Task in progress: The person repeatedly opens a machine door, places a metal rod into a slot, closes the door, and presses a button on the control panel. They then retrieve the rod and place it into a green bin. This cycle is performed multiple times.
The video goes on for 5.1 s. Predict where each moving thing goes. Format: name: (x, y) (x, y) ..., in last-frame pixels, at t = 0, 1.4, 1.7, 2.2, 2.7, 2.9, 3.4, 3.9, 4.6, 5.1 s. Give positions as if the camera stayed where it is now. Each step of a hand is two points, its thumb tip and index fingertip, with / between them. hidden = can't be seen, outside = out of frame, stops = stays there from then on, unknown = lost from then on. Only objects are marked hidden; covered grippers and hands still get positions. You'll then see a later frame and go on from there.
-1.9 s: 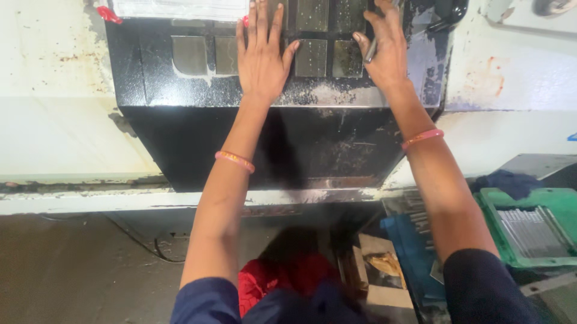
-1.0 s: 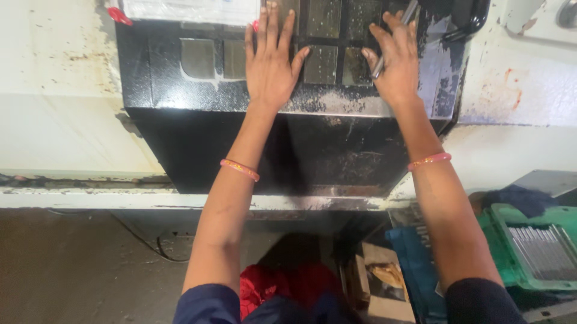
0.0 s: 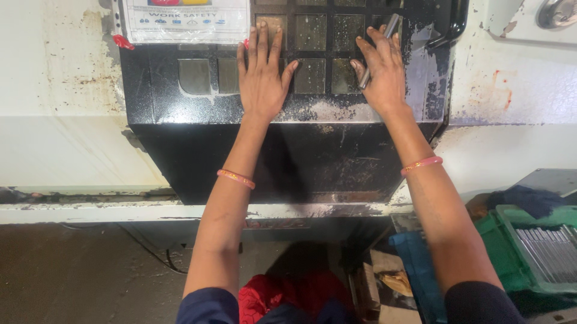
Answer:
black sliding machine door with grid window: (291, 88) (291, 88) (291, 88) (291, 88) (291, 88) (291, 88) (291, 88) (291, 88) (285, 99) (187, 95)
metal rod: (380, 50) (381, 52) (381, 52) (382, 52) (382, 51) (382, 52) (380, 56) (376, 111) (441, 252) (385, 210)
left hand: (296, 61)/(276, 29) (296, 60)/(279, 28) (296, 59)/(280, 29) (296, 60)/(279, 29) (295, 58)/(279, 28) (295, 59)/(278, 28) (295, 60)/(279, 29) (357, 67)/(348, 29) (460, 45)/(445, 54) (345, 51)/(334, 46)
right hand: (353, 62)/(360, 39) (355, 62)/(362, 40) (356, 61)/(362, 40) (355, 63)/(363, 40) (355, 62)/(362, 39) (355, 62)/(362, 40) (354, 65)/(362, 42) (364, 99)/(371, 75) (431, 237)/(438, 225) (371, 199)/(376, 178)

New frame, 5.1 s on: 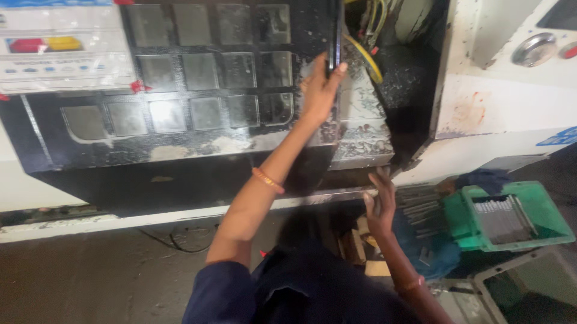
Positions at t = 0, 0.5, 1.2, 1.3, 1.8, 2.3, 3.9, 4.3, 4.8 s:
black sliding machine door with grid window: (185, 103) (69, 104) (23, 106) (25, 109) (24, 112) (31, 117) (119, 145) (84, 137) (61, 109)
metal rod: (378, 202) (312, 139) hidden hidden hidden hidden hidden hidden hidden
machined metal rod: hidden hidden (236, 20) (236, 21) (255, 20) (245, 20) hidden hidden (244, 18)
left hand: (344, 65)/(330, 52) (232, 87)/(207, 66) (167, 114)/(140, 99) (167, 116)/(141, 102) (168, 115)/(143, 103) (171, 114)/(146, 102) (172, 105)/(146, 93) (166, 110)/(141, 99) (166, 114)/(140, 105)
right hand: (366, 193)/(370, 176) (302, 132)/(299, 119) (228, 7)/(229, 16) (226, 1)/(228, 11) (270, 2)/(250, 1) outside/(237, 8) (244, 11)/(251, 15) (234, 14)/(245, 14) (226, 13)/(238, 20)

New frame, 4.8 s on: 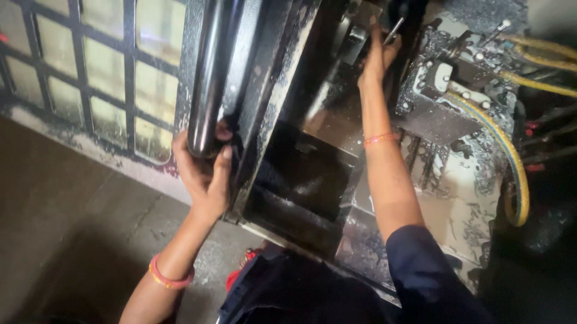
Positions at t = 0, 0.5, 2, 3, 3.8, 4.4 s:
black sliding machine door with grid window: (126, 81) (116, 69) (307, 120) (381, 200) (339, 227) (339, 227)
machined metal rod: (393, 31) (402, 39) outside outside outside outside
left hand: (226, 149)/(201, 130) (243, 150)/(221, 124) (390, 205)/(378, 164) (569, 322)/outside (328, 299)/(338, 285) (291, 284)/(299, 274)
right hand: (375, 17)/(384, 28) (379, 33)/(397, 35) outside outside outside outside

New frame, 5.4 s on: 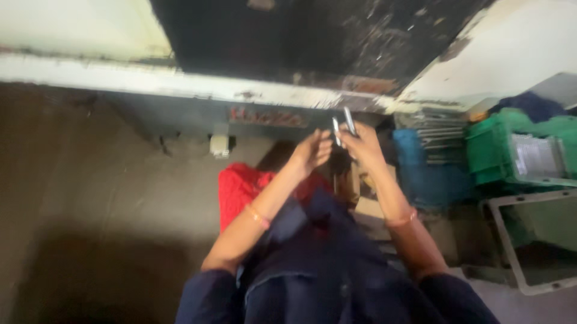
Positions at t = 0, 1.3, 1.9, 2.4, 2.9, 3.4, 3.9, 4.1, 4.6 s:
machined metal rod: (351, 124) (344, 149) (562, 209) (556, 171) (544, 164) hidden hidden hidden hidden
metal rod: hidden hidden hidden hidden hidden hidden hidden (429, 164) (471, 158)
U-shaped metal gauge plate: (336, 131) (351, 146) (400, 166) (436, 195) stops
left hand: (317, 129)/(330, 133) (347, 135)/(355, 141) (403, 149)/(402, 168) (425, 172)/(413, 180) (332, 149)/(337, 153) (288, 140)/(295, 140) (233, 147)/(240, 144) (217, 152)/(223, 149) (222, 146)/(229, 142)
right hand: (340, 134)/(340, 132) (346, 153)/(341, 153) (547, 206)/(549, 206) (554, 176)/(561, 168) (532, 167)/(532, 162) (521, 156)/(529, 145) (424, 161)/(424, 160) (426, 168)/(423, 162) (464, 146)/(474, 143)

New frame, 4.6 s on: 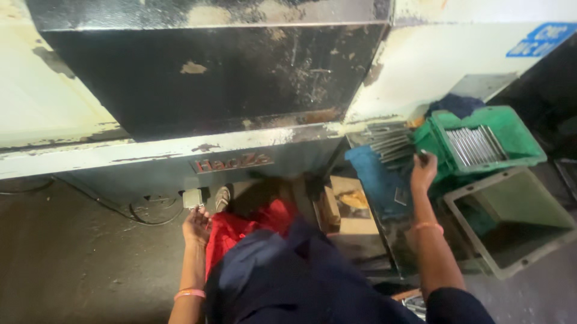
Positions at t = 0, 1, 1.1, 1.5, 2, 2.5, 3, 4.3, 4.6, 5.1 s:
metal rod: (421, 157) outside outside outside stops
left hand: (192, 198)/(198, 193) (224, 41)/(222, 27) (229, 22)/(224, 2) outside outside stops
right hand: (412, 148)/(419, 144) outside outside outside outside outside stops

